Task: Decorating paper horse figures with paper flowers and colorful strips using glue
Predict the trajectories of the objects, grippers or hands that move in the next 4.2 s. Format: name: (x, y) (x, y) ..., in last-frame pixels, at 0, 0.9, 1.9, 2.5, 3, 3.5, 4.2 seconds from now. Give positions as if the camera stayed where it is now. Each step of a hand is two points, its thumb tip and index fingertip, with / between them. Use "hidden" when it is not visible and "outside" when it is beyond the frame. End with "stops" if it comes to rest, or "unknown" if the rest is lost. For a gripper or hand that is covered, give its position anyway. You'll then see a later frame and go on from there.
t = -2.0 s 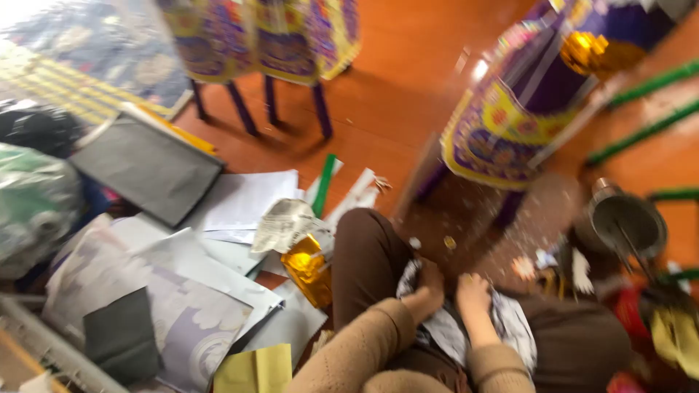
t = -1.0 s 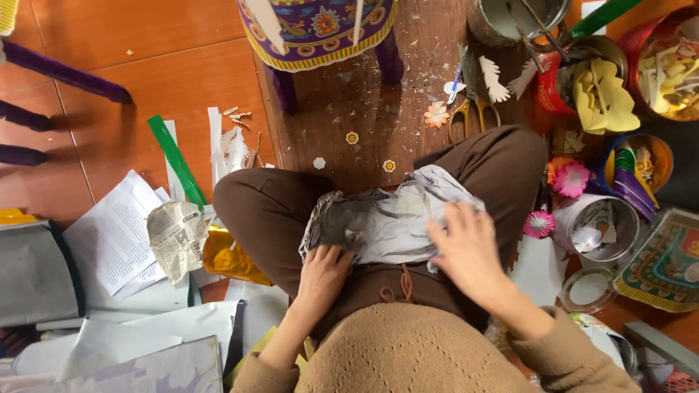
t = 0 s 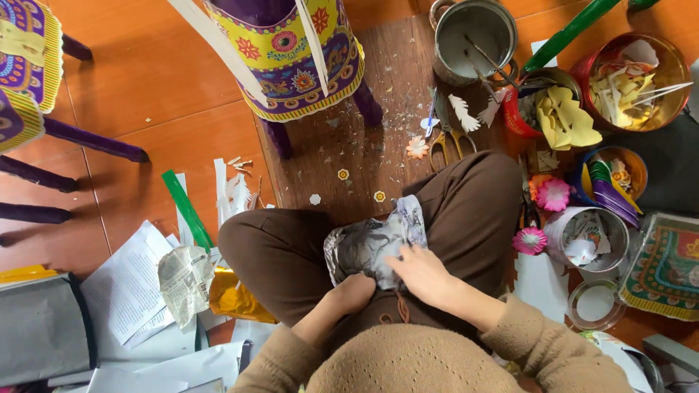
purple paper horse ear: (614, 199) (614, 199) (614, 199) (627, 198) (539, 199) (416, 217) (393, 221)
left hand: (370, 287)/(363, 296) (345, 292)/(347, 296) (357, 254)/(360, 239) (365, 266)/(367, 247) (434, 237)/(450, 211) (409, 229)/(411, 223) (375, 223)/(382, 211)
right hand: (397, 267)/(392, 264) (397, 272)/(399, 273) (616, 223)/(618, 222) (635, 203)/(628, 212) (550, 197)/(552, 204) (417, 222)/(413, 220) (615, 220)/(627, 216)

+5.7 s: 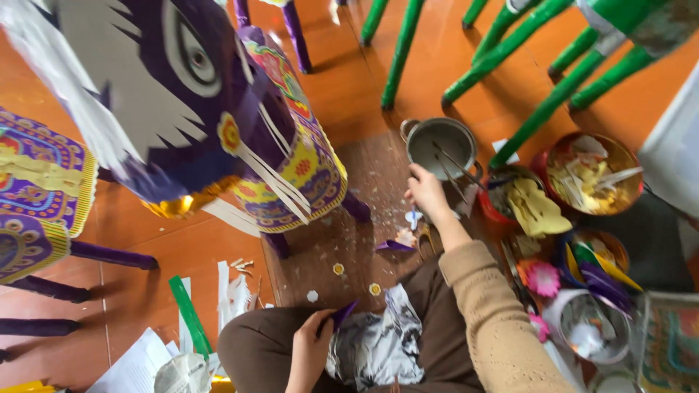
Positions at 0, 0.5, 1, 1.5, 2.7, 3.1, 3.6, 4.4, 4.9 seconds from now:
purple paper horse ear: (342, 316) (344, 308) (378, 343) (394, 368) (395, 330) (393, 330) (398, 333) (391, 334) (385, 323)
small gold foil cutout: hidden hidden hidden hidden hidden hidden (526, 250) (502, 289) (410, 337)
left hand: (331, 321)/(337, 314) (332, 317)/(337, 309) (376, 343)/(381, 340) (388, 376)/(392, 381) (390, 340)/(393, 340) (387, 343)/(390, 342) (392, 344)/(396, 346) (383, 337)/(391, 349) (386, 338)/(395, 330)
right hand: (411, 182)/(409, 165) (405, 180)/(405, 162) (393, 344)/(381, 344) (431, 370)/(433, 377) (537, 250)/(534, 244) (529, 247)/(526, 249) (530, 253)/(533, 247) (499, 285)/(501, 282) (402, 319)/(401, 320)

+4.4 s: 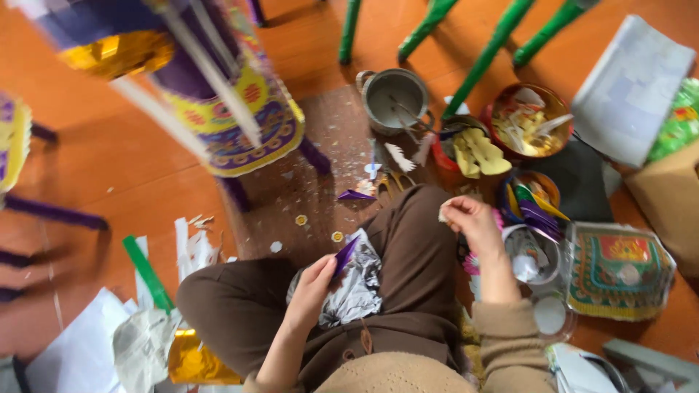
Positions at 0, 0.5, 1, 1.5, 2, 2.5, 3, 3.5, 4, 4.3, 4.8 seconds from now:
purple paper horse ear: (344, 257) (336, 245) (325, 245) (338, 257) (342, 254) (340, 254) (338, 251) (322, 224) (320, 203) (313, 219) (301, 223)
purple paper horse ear: (354, 196) (354, 196) (354, 196) (354, 196) (354, 196) (354, 196) (354, 196) (351, 198) (324, 200) (317, 217) (309, 225)
small gold foil cutout: (444, 213) (362, 257) (352, 258) (341, 259) (340, 256) (339, 257) (337, 254) (323, 226) hidden hidden hidden
left hand: (336, 260)/(344, 270) (338, 256)/(347, 249) (325, 256)/(333, 250) (345, 269)/(344, 257) (342, 266)/(346, 263) (338, 265)/(342, 264) (336, 262)/(340, 260) (322, 229)/(325, 233) (318, 210)/(325, 216) (310, 225)/(312, 233) (299, 232)/(301, 238)
right hand: (443, 209)/(444, 207) (354, 242)/(353, 243) (350, 252)/(355, 234) (339, 252)/(346, 233) (337, 258)/(347, 216) (340, 258)/(344, 218) (340, 248)/(343, 214) (354, 211)/(349, 208) (333, 220)/(326, 220) (371, 131)/(374, 110) (352, 143)/(343, 131)

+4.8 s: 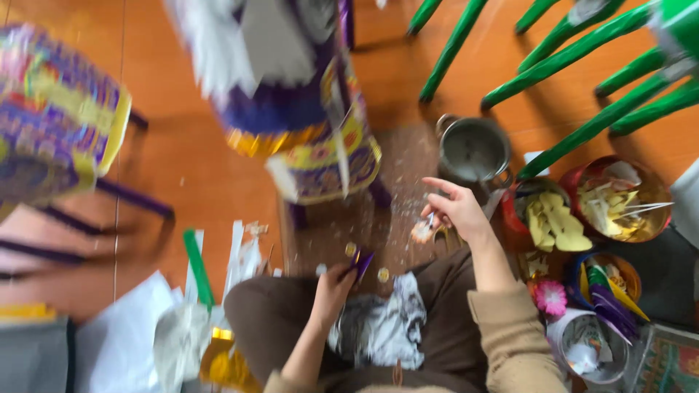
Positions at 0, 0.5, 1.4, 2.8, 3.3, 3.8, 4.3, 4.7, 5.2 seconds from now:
purple paper horse ear: (358, 263) (346, 290) (343, 302) (344, 304) (346, 294) (350, 276) (343, 267) (339, 260) (334, 253)
purple paper horse ear: (365, 265) (366, 320) (351, 322) (351, 327) (355, 322) (358, 308) (351, 259) (346, 259) (341, 259)
small gold foil cutout: hidden hidden (360, 341) (359, 319) (361, 314) (361, 305) (350, 259) (344, 258) (337, 253)
thin wooden glue stick: (483, 182) (483, 182) (483, 182) (483, 182) (483, 182) (483, 182) (483, 182) (472, 166) (449, 180)
left hand: (354, 272)/(356, 279) (365, 323)/(372, 318) (352, 325)/(357, 323) (355, 325)/(357, 313) (356, 317)/(359, 311) (358, 314)/(360, 306) (348, 286)/(358, 273) (355, 290)/(354, 278) (346, 272)/(349, 269)
right hand: (430, 197)/(421, 182) (375, 327)/(368, 333) (371, 360)/(363, 350) (363, 319)/(369, 270) (366, 313)/(368, 267) (366, 298)/(366, 260) (396, 229)/(395, 220) (480, 193)/(479, 179) (451, 209)/(447, 201)

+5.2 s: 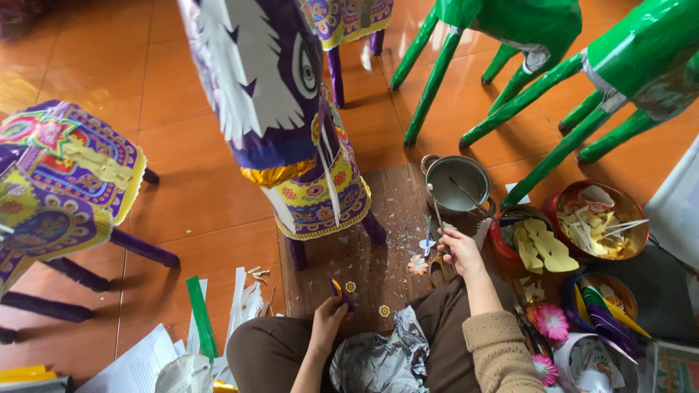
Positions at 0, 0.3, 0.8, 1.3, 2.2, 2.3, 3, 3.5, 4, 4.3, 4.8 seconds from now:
purple paper horse ear: (334, 287) (332, 276) (319, 277) (315, 280) (309, 276) (311, 272) (339, 249) (321, 259) (301, 269) (79, 168) outside
purple paper horse ear: (341, 293) (337, 284) (334, 285) (327, 289) (325, 286) (327, 282) (352, 251) (361, 256) (389, 222) outside outside
small gold foil cutout: hidden hidden (318, 272) (312, 276) hidden hidden hidden hidden hidden hidden outside
small gold foil cutout: (337, 287) hidden hidden hidden (323, 279) (325, 275) (352, 247) (359, 255) (389, 222) (371, 160) outside
thin wooden glue stick: (437, 211) (432, 221) (379, 290) (375, 300) (369, 296) (371, 299) (442, 218) (457, 212) stops
left hand: (347, 305)/(349, 302) (346, 293)/(347, 300) (337, 284)/(343, 285) (330, 289)/(334, 288) (325, 302)/(330, 299) (326, 298)/(330, 298) (355, 272)/(357, 278) (374, 285)/(372, 289) (309, 294)/(308, 266) (157, 194)/(130, 163) outside
right hand: (441, 237)/(437, 231) (445, 250)/(432, 243) (420, 315)/(409, 301) (416, 324)/(402, 308) (413, 309)/(401, 305) (413, 309)/(404, 304) (473, 244)/(467, 238) (381, 285)/(363, 266) (389, 251)/(395, 248) (346, 61)/(363, 68) outside

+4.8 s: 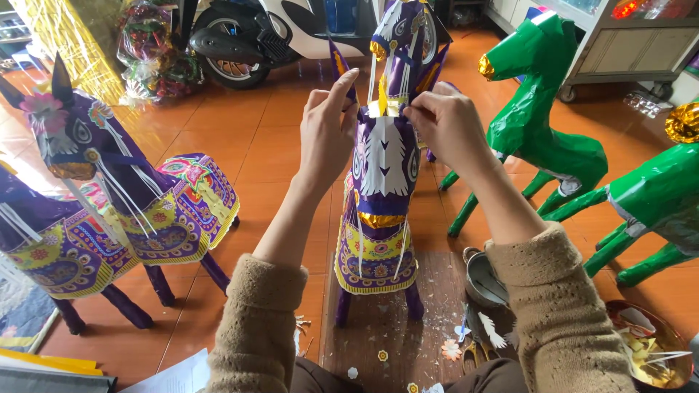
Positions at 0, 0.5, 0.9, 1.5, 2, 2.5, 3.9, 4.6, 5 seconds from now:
purple paper horse ear: (342, 72) (339, 87) (346, 88) (347, 90) (353, 90) (350, 90) (355, 102) hidden hidden
purple paper horse ear: (429, 74) (430, 88) (436, 85) (428, 89) (427, 94) (417, 93) (419, 101) hidden hidden
small gold foil cutout: (340, 66) (338, 85) (344, 86) (349, 91) (354, 90) (351, 90) (352, 96) hidden hidden
small gold foil cutout: (433, 76) (430, 89) (435, 87) (427, 90) (426, 96) (417, 94) (421, 98) hidden hidden
left hand: (351, 108)/(355, 71) (356, 128)/(372, 77) (360, 132)/(371, 81) (361, 133)/(381, 90) (359, 142)/(387, 92) (370, 123)/(369, 74) (323, 142)/(308, 120) (351, 365)/(350, 363) (356, 358)/(359, 355)
right hand: (407, 109)/(411, 114) (417, 147)/(403, 126) (421, 144)/(408, 121) (409, 135)/(401, 116) (416, 137)/(403, 124) (426, 139)/(412, 128) (478, 185)/(478, 183) (446, 347)/(441, 343) outside

